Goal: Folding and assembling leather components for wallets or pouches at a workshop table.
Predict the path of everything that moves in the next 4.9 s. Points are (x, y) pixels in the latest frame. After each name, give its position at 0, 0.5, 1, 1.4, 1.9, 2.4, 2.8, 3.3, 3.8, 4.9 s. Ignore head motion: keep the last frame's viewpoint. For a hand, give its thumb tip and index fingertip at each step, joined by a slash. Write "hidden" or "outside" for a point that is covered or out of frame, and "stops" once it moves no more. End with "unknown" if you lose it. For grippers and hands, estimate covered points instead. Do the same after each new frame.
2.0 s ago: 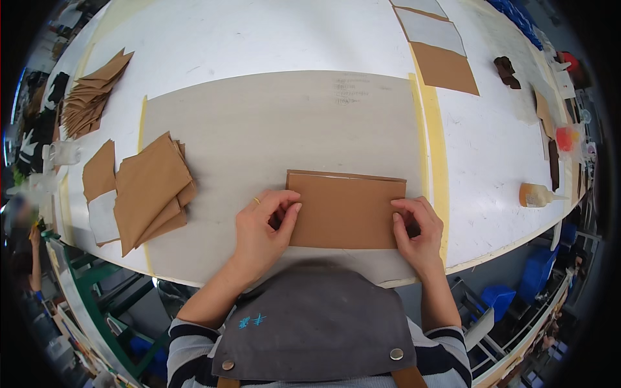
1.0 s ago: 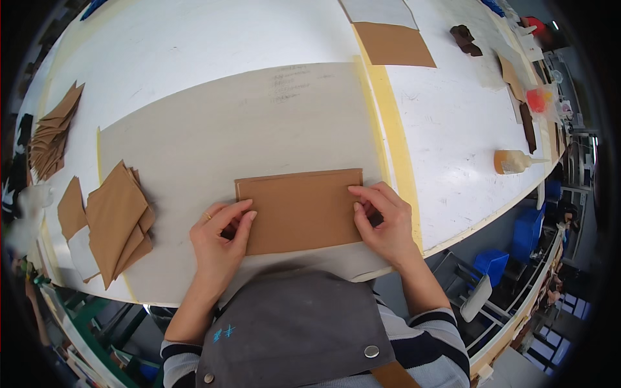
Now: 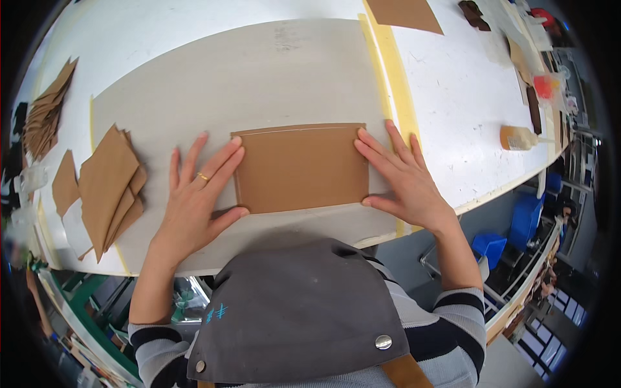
brown leather piece: (302, 168) (302, 161) (303, 160) (320, 154) (122, 197) (114, 202) stops
brown leather piece with white lining: (403, 12) (403, 12) (403, 12) outside (299, 93) (269, 180) (269, 169) (268, 155) stops
left hand: (237, 213)/(241, 150) (296, 183)/(289, 129) (255, 179)/(221, 126) (270, 157)/(254, 152) (132, 198)/(95, 167) (263, 229)/(258, 221) (241, 175)/(230, 163) (241, 168)/(233, 160) (240, 170)/(236, 158) (240, 175)/(236, 156)
right hand: (368, 201)/(358, 144) (307, 189)/(308, 131) (367, 92)/(376, 58) (397, 20)/(398, 19) (328, 151)/(324, 126) (352, 218)/(354, 209) (345, 156)/(351, 132) (352, 148)/(353, 142) (349, 148)/(346, 137) (349, 166)/(344, 139)

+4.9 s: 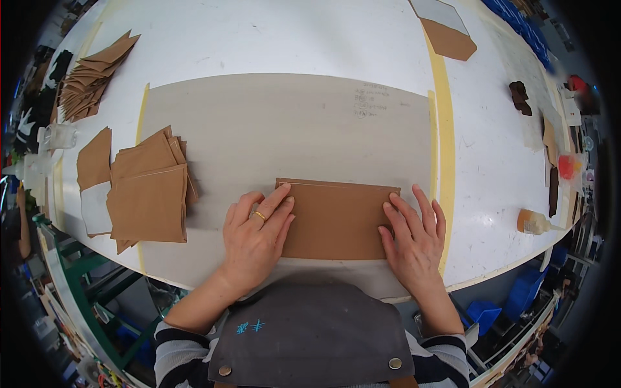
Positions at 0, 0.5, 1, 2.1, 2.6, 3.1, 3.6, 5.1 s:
brown leather piece with white lining: (337, 219) (337, 221) (340, 221) (332, 217) (332, 223) (335, 231) (345, 233) (142, 184)
brown leather piece with white lining: (444, 28) (444, 28) (444, 28) (444, 28) (444, 28) (444, 28) (453, 24) (346, 275)
left hand: (286, 217)/(289, 200) (308, 227)/(316, 186) (305, 234)/(314, 187) (279, 265)/(283, 246) (320, 255)/(327, 225) (334, 222)/(332, 171) (306, 233)/(307, 208) (294, 235)/(289, 222)
right hand: (386, 230)/(390, 206) (372, 225)/(373, 191) (371, 235)/(378, 194) (299, 257)/(282, 215) (380, 245)/(398, 196) (386, 227)/(391, 194) (425, 46)/(430, 44) (386, 245)/(391, 236)

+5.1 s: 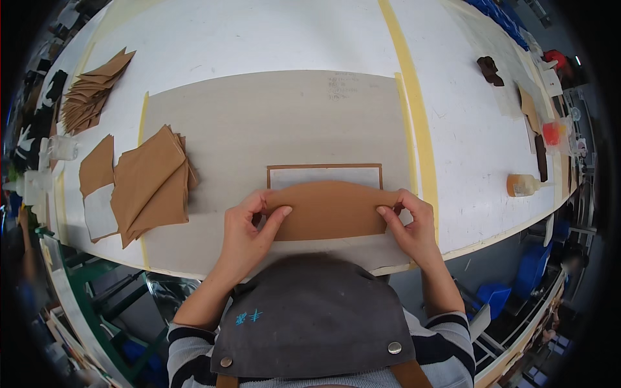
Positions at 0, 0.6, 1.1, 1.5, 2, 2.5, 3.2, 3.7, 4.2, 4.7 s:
brown leather piece with white lining: (326, 204) (325, 196) (324, 197) (325, 197) (325, 201) (313, 196) (310, 180) (315, 195) (315, 193) (155, 181)
left hand: (287, 211)/(281, 199) (281, 199)/(281, 192) (273, 198)/(274, 186) (273, 198)/(274, 183) (276, 208)/(277, 188) (242, 229)/(253, 179) (296, 209)/(283, 162) (292, 214)/(262, 165) (276, 192)/(271, 182) (120, 210)/(111, 209)
right hand: (375, 215)/(379, 206) (380, 195)/(381, 186) (375, 193)/(374, 184) (375, 193)/(374, 183) (375, 207)/(371, 185) (358, 230)/(354, 178) (290, 210)/(298, 160) (351, 217)/(360, 168) (349, 225)/(360, 171) (273, 226)/(254, 169)

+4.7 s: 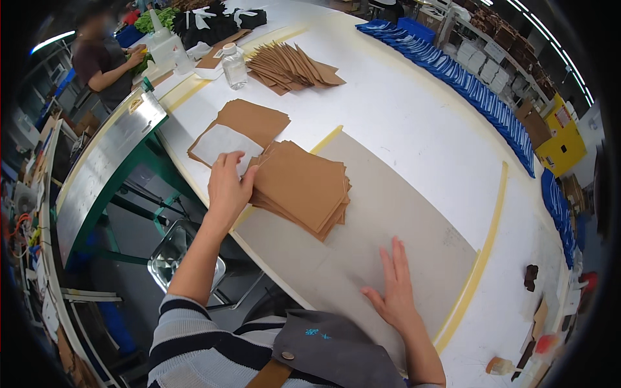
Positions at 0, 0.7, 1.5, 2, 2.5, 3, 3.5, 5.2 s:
brown leather piece with white lining: (301, 184) (327, 200) hidden hidden hidden hidden hidden hidden
stack of folded brown leather pieces: (301, 191) (313, 196) (319, 61) (326, 70) stops
stack of unfolded leather pieces with white lining: (239, 134) (239, 134) (239, 134) (239, 134) (251, 128) (243, 127) (244, 127) (398, 267)
glue squeeze bottle: (501, 366) (501, 366) (501, 366) (501, 366) (501, 366) (501, 366) (501, 366) (489, 327)
left hand: (253, 170)/(244, 160) (324, 198)/(319, 192) (317, 60)/(304, 39) (309, 118)/(302, 87) (244, 159)/(234, 142) (238, 143)/(229, 147) (232, 131)/(229, 137) (375, 300)/(400, 264)
right hand: (358, 288)/(381, 247) (337, 234)/(352, 198) (380, 265)/(394, 247) (463, 309)/(459, 299) (471, 344)/(469, 334) (471, 338)/(471, 330) (468, 338)/(469, 330) (487, 340)/(492, 315)

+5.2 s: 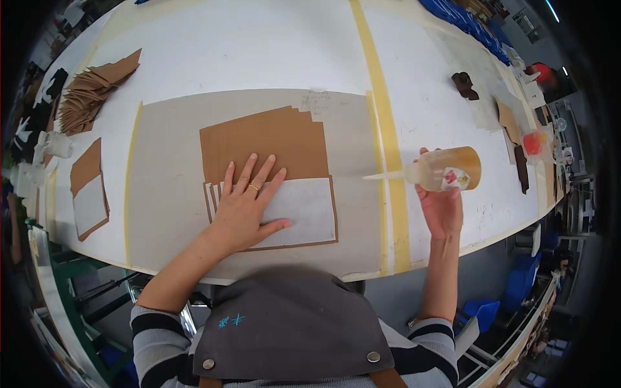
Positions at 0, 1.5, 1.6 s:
stack of unfolded leather pieces with white lining: (268, 179) (271, 166) (271, 166)
glue squeeze bottle: (444, 170) (321, 212) (324, 214)
dark brown rag: (464, 85) (403, 94) (401, 105)
left hand: (286, 223)/(280, 170) (338, 221)/(342, 200) (337, 221)/(341, 201)
right hand: (455, 184)/(442, 150) (422, 105)/(417, 96) (410, 117)/(404, 102)

